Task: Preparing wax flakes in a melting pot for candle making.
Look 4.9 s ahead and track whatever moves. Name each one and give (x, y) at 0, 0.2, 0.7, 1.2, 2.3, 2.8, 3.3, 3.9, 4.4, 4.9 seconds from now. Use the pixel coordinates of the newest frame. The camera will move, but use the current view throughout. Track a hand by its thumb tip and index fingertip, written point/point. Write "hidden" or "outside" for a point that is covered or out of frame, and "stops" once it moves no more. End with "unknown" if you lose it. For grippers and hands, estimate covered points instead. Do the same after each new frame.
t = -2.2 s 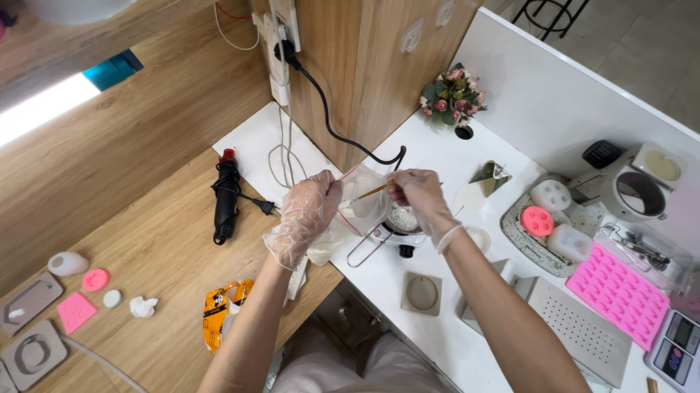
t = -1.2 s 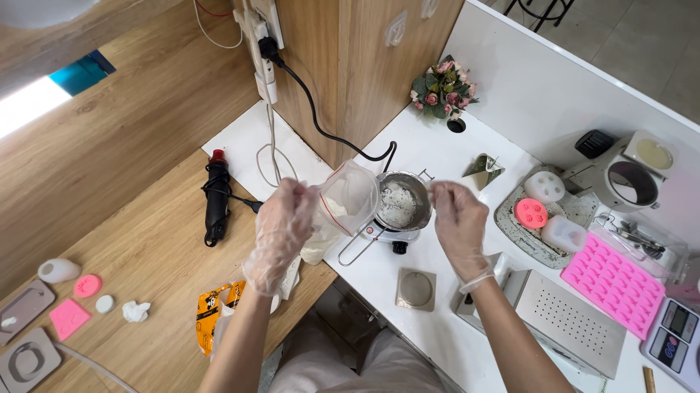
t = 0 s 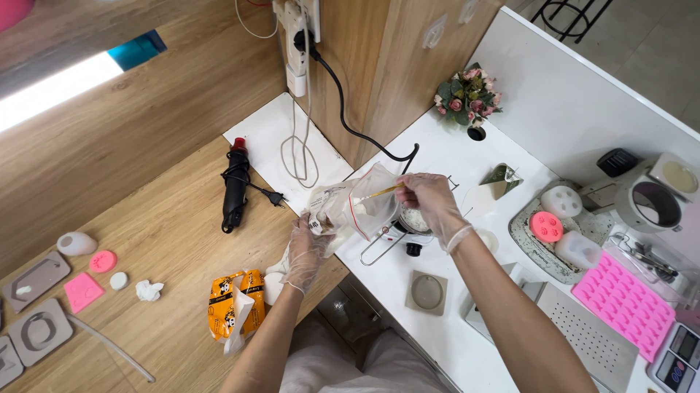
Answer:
clear zip bag of wax flakes: (343, 209) (344, 208) (347, 213) (352, 214) (344, 209) (325, 205) (338, 190) (306, 190) (308, 210) (347, 224)
long gold spoon: (384, 192) (399, 188) (437, 210) (424, 211) (381, 195) (332, 194) (372, 178) (331, 171) (312, 216) (378, 210)
left hand: (335, 237)/(310, 212) (336, 235)/(312, 212) (331, 234)/(311, 222) (374, 244)/(385, 244) (338, 246)/(308, 205) (318, 225)/(298, 206) (323, 218)/(310, 201) (278, 237)/(283, 215) (265, 212)/(299, 205) (284, 204)/(301, 202)
right hand: (405, 179)/(399, 180) (429, 174)/(422, 176) (449, 216)/(443, 213) (435, 218)/(430, 220) (392, 190)/(388, 187) (347, 184)/(340, 187) (391, 169)/(383, 171) (348, 162)/(338, 160) (344, 198)/(333, 204) (405, 212)/(403, 212)

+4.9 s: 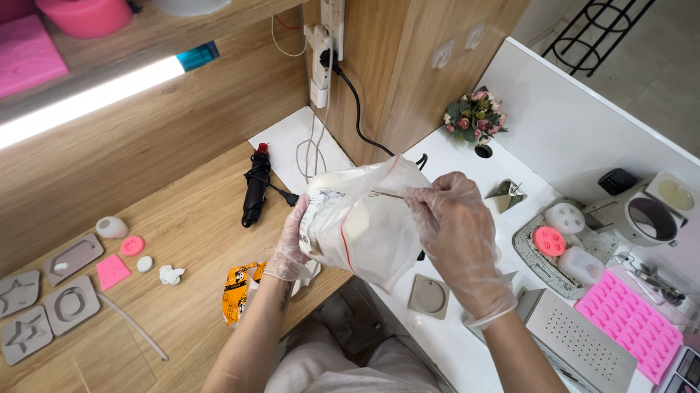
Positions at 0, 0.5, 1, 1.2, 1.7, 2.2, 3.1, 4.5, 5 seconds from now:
clear zip bag of wax flakes: (359, 222) (343, 203) (350, 205) (355, 201) (361, 188) (345, 191) (360, 196) (355, 192) (362, 193)
long gold spoon: (389, 195) (383, 188) (382, 190) (396, 187) (457, 179) (446, 212) hidden (445, 179) (452, 184)
left hand: (302, 199)/(317, 199) (299, 189)/(311, 188) (306, 189)/(315, 190) (312, 183)/(322, 185) (320, 169)/(330, 180) (306, 176)/(311, 184) (318, 170)/(322, 179) (313, 171)/(317, 183) (319, 170)/(321, 174)
right hand: (413, 198)/(411, 199) (399, 191)/(393, 186) (407, 188)/(401, 185) (423, 184)/(418, 182) (496, 176)/(492, 174) (457, 226)/(451, 213) (403, 180)/(393, 180) (476, 172)/(466, 172) (412, 180)/(410, 176)

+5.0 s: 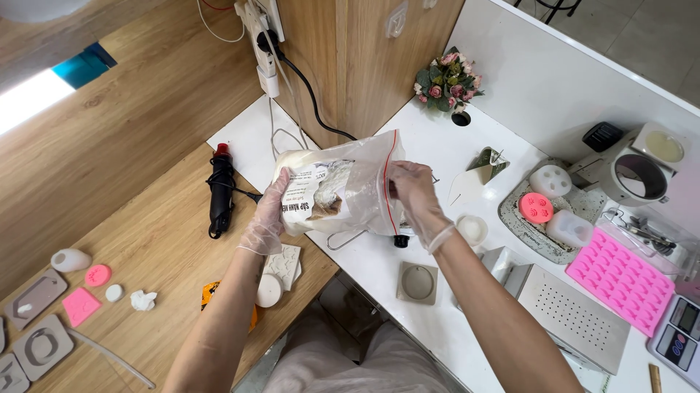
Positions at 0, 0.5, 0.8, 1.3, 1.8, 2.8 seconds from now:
clear zip bag of wax flakes: (337, 188) (324, 190) (322, 194) (338, 191) (334, 184) (266, 238)
long gold spoon: (427, 172) (436, 175) (428, 198) (410, 184) (391, 169) (410, 211)
left hand: (284, 171)/(290, 172) (274, 176)/(281, 183) (271, 182)/(277, 192) (287, 172)/(295, 177) (284, 172)/(294, 180) (218, 254)/(246, 244)
right hand: (385, 170)/(383, 165) (466, 167)/(462, 168) (442, 206)/(434, 203) (385, 177)/(381, 178) (411, 158)/(405, 160) (422, 232)/(415, 219)

